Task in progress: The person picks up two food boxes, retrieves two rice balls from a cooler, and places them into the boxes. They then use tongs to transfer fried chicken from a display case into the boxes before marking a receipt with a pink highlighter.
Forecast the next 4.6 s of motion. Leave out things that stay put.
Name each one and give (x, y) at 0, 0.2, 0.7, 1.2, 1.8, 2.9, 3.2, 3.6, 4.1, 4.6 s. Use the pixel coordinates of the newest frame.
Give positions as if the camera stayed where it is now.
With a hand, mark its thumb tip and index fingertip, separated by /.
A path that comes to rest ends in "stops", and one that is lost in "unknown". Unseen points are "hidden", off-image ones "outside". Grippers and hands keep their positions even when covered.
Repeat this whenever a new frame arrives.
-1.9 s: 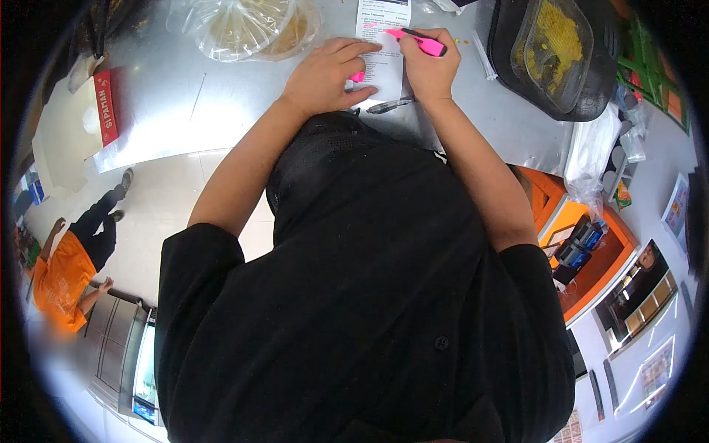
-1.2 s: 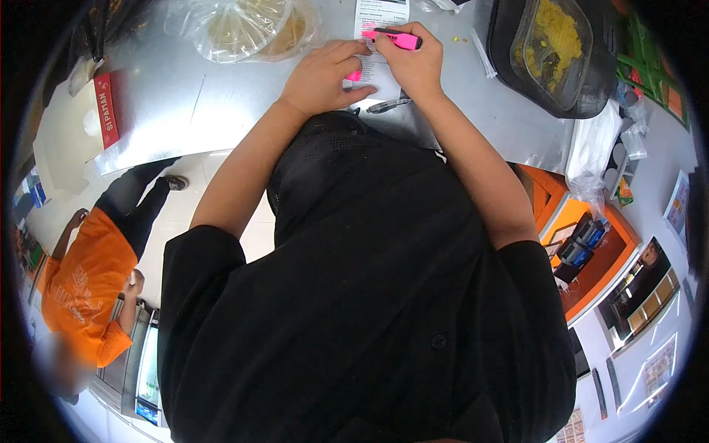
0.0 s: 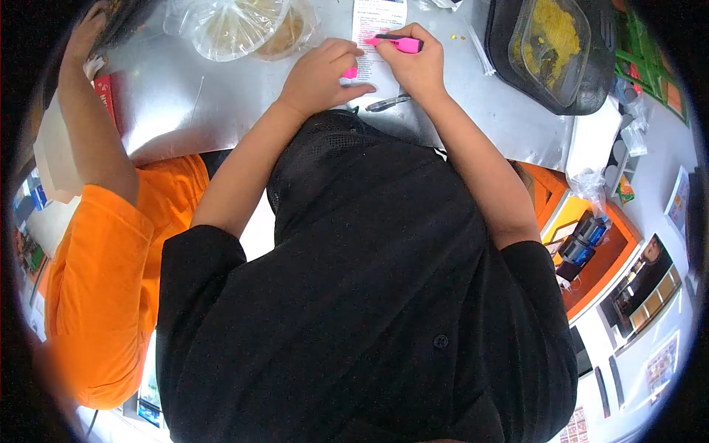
pink highlighter: (399, 43) (416, 43) (421, 60) (416, 73) (398, 69) (418, 72) (405, 75) (407, 76) (412, 71) (439, 85)
black ballpoint pen: (389, 103) (389, 103) (389, 103) (389, 103) (389, 103) (389, 103) (389, 103) (389, 103) (389, 103) (418, 110)
right hand: (376, 44)/(388, 42) (396, 41)/(402, 37) (407, 58)/(413, 51) (401, 72)/(407, 59) (386, 71)/(388, 55) (405, 70)/(408, 59) (393, 75)/(394, 63) (393, 76)/(397, 66) (400, 70)/(403, 56) (431, 85)/(432, 72)

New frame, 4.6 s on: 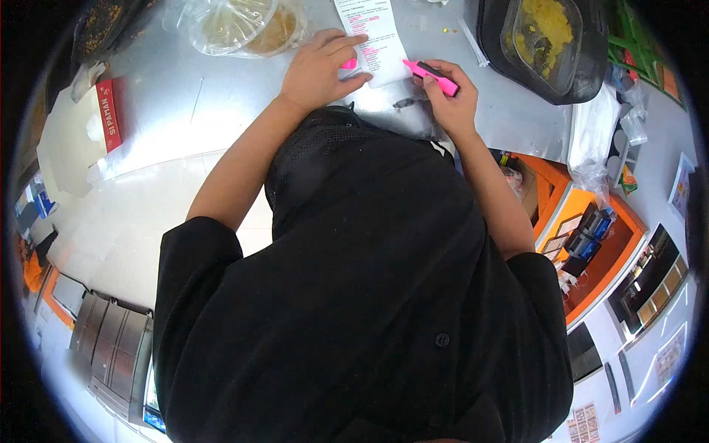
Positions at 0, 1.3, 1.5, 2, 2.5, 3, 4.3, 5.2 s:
pink highlighter: (433, 76) (404, 64) (408, 67) (406, 69) (405, 75) (413, 74) (491, 53) (480, 49)
pink highlighter cap: (349, 63) (355, 58) (355, 58) (355, 58) (355, 58) (355, 58) (471, 30) (469, 27)
white paper receipt: (373, 35) (376, 32) (375, 32) (376, 32) (376, 31) (375, 32) (445, 55) (438, 85)
black ballpoint pen: (413, 102) (459, 86) stops
right hand: (425, 77)/(426, 64) (393, 66)/(399, 54) (395, 69)/(400, 57) (393, 72)/(400, 60) (392, 78)/(398, 66) (400, 76)/(408, 64) (483, 52)/(490, 39) (458, 101)/(465, 91)

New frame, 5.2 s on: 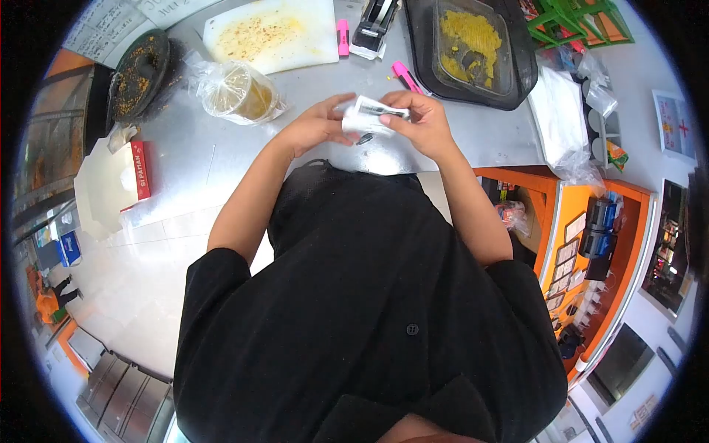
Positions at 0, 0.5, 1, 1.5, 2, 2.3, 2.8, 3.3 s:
white paper receipt: (372, 116) (388, 120) (415, 137) (386, 119) (393, 120) stops
black ballpoint pen: (366, 137) (382, 130) (396, 124) (336, 150) stops
left hand: (353, 126)/(358, 98) (375, 149)/(378, 120) (389, 157)/(383, 146) (374, 96)/(370, 91) (382, 114)/(374, 91) (384, 120)/(376, 91) (383, 119)/(379, 85) (381, 123)/(375, 91)
right hand: (383, 120)/(386, 111) (408, 89)/(413, 85) (427, 122)/(429, 116) (397, 139)/(406, 109) (405, 146)/(418, 129) (375, 34)/(385, 39) (373, 20)/(371, 26) (363, 49)/(368, 54)

